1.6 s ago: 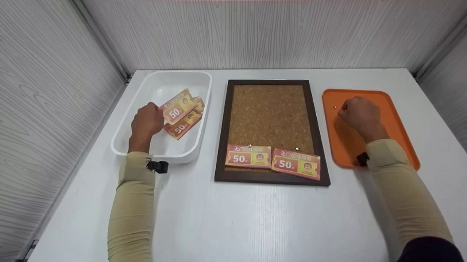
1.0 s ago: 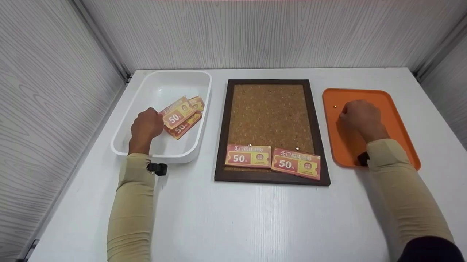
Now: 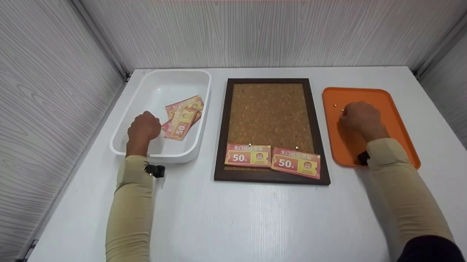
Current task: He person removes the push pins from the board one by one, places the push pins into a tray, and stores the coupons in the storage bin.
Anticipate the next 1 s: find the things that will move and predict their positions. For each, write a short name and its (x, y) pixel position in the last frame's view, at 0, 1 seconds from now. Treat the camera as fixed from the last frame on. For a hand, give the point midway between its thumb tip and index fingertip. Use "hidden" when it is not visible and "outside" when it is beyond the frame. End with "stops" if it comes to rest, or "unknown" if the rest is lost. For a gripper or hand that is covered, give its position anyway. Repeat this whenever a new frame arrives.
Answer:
left hand: (151, 116) (166, 96)
right hand: (340, 115) (325, 95)

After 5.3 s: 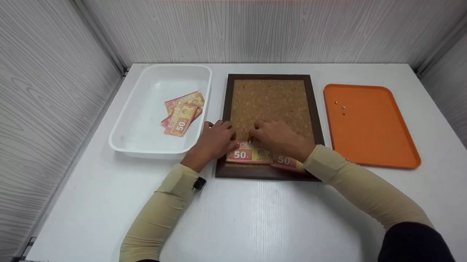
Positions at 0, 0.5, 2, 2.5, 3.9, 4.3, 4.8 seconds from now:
red and yellow coupon: (249, 153) (249, 153) (249, 152) (249, 153) (245, 134) (242, 122) (234, 115)
small metal push pin: (250, 141) (250, 141) (248, 140) (249, 137) (268, 118) (276, 113) (285, 110)
left hand: (234, 139) (233, 139) (233, 138) (232, 137) (224, 120) (219, 113) (211, 107)
right hand: (248, 136) (247, 137) (247, 136) (247, 136) (264, 116) (272, 109) (283, 107)

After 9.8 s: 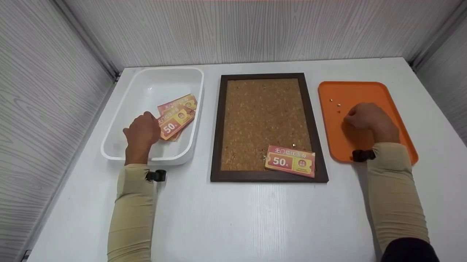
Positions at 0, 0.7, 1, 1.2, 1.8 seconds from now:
left hand: (151, 117) (153, 116) (154, 114) (154, 112) (170, 104)
right hand: (344, 117) (344, 116) (340, 115) (335, 110) (312, 109)

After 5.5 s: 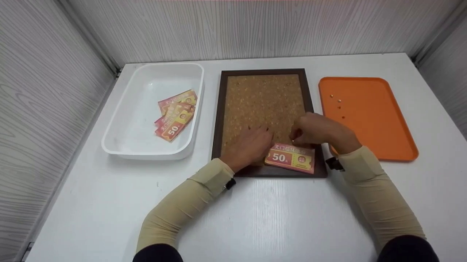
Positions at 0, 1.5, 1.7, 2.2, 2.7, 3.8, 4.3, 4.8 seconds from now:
red and yellow coupon: (290, 158) (290, 156) (290, 156) (291, 156) (291, 156) (291, 154) (290, 152) (288, 148)
small metal push pin: (293, 141) (291, 141) (291, 142) (291, 141) (291, 142) (292, 138) (294, 134) (297, 130)
right hand: (288, 139) (288, 140) (288, 141) (288, 141) (288, 140) (287, 136) (290, 132) (293, 128)

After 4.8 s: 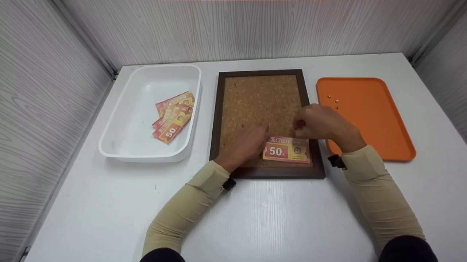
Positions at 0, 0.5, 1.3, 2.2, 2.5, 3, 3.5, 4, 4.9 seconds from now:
red and yellow coupon: (286, 149) (281, 139) (265, 117) (231, 95) (219, 92) (206, 89) (191, 87) (182, 86) (173, 98)
small metal push pin: (295, 131) (300, 126) (312, 115) (322, 100) (327, 99) (330, 99) (333, 100) (335, 104) (337, 109)
left hand: (265, 131) (261, 124) (243, 107) (206, 91) (195, 89) (181, 88) (166, 87) (157, 87) (148, 96)
right hand: (290, 129) (297, 124) (310, 112) (321, 97) (325, 97) (328, 98) (331, 99) (334, 102) (335, 108)

